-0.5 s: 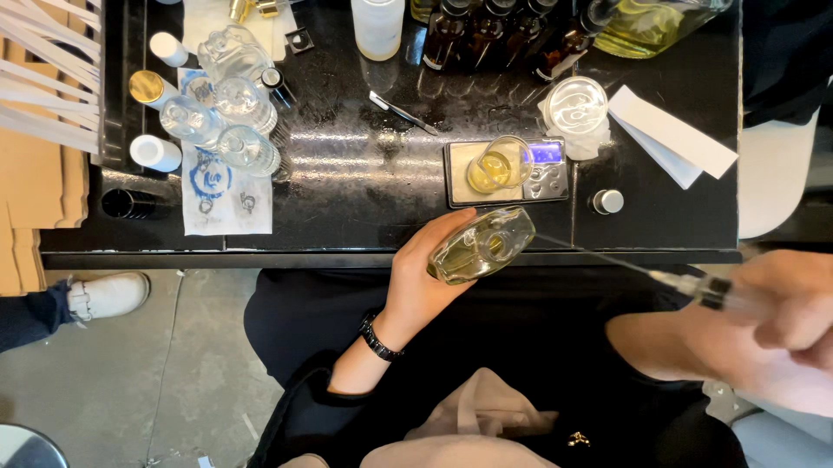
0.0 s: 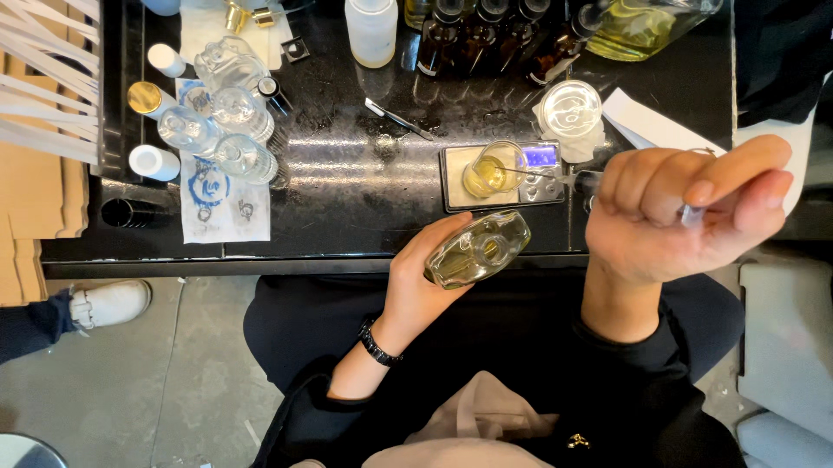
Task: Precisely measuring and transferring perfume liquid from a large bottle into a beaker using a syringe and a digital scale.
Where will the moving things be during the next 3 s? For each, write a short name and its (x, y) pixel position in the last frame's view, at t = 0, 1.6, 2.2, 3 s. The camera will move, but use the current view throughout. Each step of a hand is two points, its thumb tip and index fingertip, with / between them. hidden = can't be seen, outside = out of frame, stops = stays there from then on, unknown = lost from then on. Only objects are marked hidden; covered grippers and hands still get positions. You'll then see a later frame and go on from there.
syringe with long needle: (594, 183) (651, 217) (629, 189) (611, 292)
right hand: (783, 189)/(701, 198) (814, 301)/(773, 302) outside/(755, 241) (816, 387)/(748, 374)

